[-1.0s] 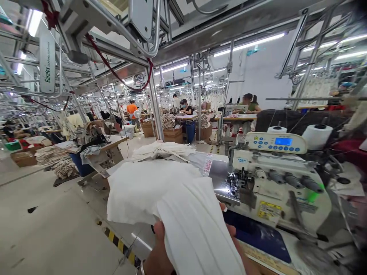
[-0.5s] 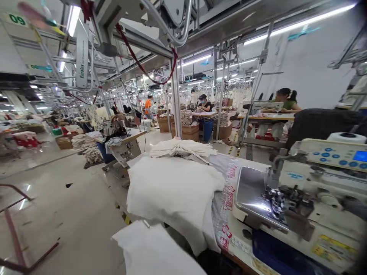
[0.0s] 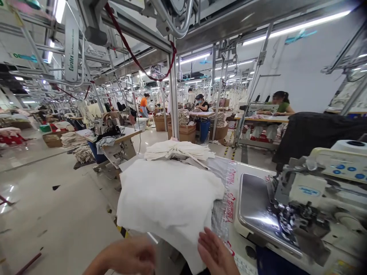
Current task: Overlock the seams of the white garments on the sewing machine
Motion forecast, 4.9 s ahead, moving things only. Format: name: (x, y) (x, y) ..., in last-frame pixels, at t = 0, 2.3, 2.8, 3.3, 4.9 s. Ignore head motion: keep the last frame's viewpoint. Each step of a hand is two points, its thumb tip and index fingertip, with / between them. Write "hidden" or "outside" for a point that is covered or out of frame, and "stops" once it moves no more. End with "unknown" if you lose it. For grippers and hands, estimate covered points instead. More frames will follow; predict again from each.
large white garment panel: (169, 200) (184, 196) (170, 203) hidden (193, 205)
left hand: (159, 256)/(165, 258) (156, 173)/(155, 171) (102, 190)/(98, 194) (104, 202)/(91, 203) (239, 197)/(248, 198)

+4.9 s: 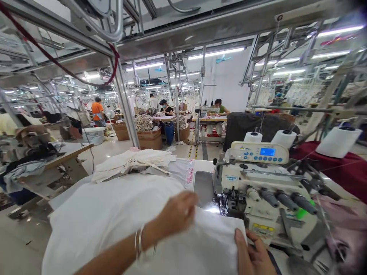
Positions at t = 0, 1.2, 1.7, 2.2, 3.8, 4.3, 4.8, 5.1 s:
large white garment panel: (146, 229) (158, 228) (159, 235) (160, 243) (152, 239) (140, 242) stops
left hand: (190, 202)/(198, 199) (150, 224)/(156, 215) (108, 271)/(103, 266) outside/(116, 273) (145, 266)/(147, 266) outside outside outside
right hand: (235, 227)/(239, 231) (178, 257)/(179, 253) outside outside (175, 255)/(177, 255) unknown

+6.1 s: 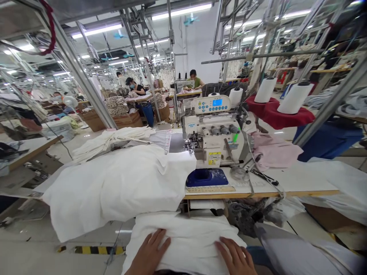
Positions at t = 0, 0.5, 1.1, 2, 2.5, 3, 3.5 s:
stack of white fabric panels: (188, 244) (184, 236) (182, 245) (196, 239) stops
white garment panel: hidden hidden hidden (198, 238) (202, 233) (124, 200) (113, 188)
left hand: (150, 274)/(169, 241) (151, 223)/(161, 219) (126, 229)/(146, 220) (163, 228)/(165, 222) (169, 229)/(170, 224) (112, 166)/(113, 162) (169, 235)/(171, 239)
right hand: (227, 266)/(216, 243) (231, 228)/(221, 223) (238, 221)/(227, 209) (228, 227)/(232, 231) (240, 207)/(245, 218) (172, 182)/(177, 179) (228, 230)/(223, 227)

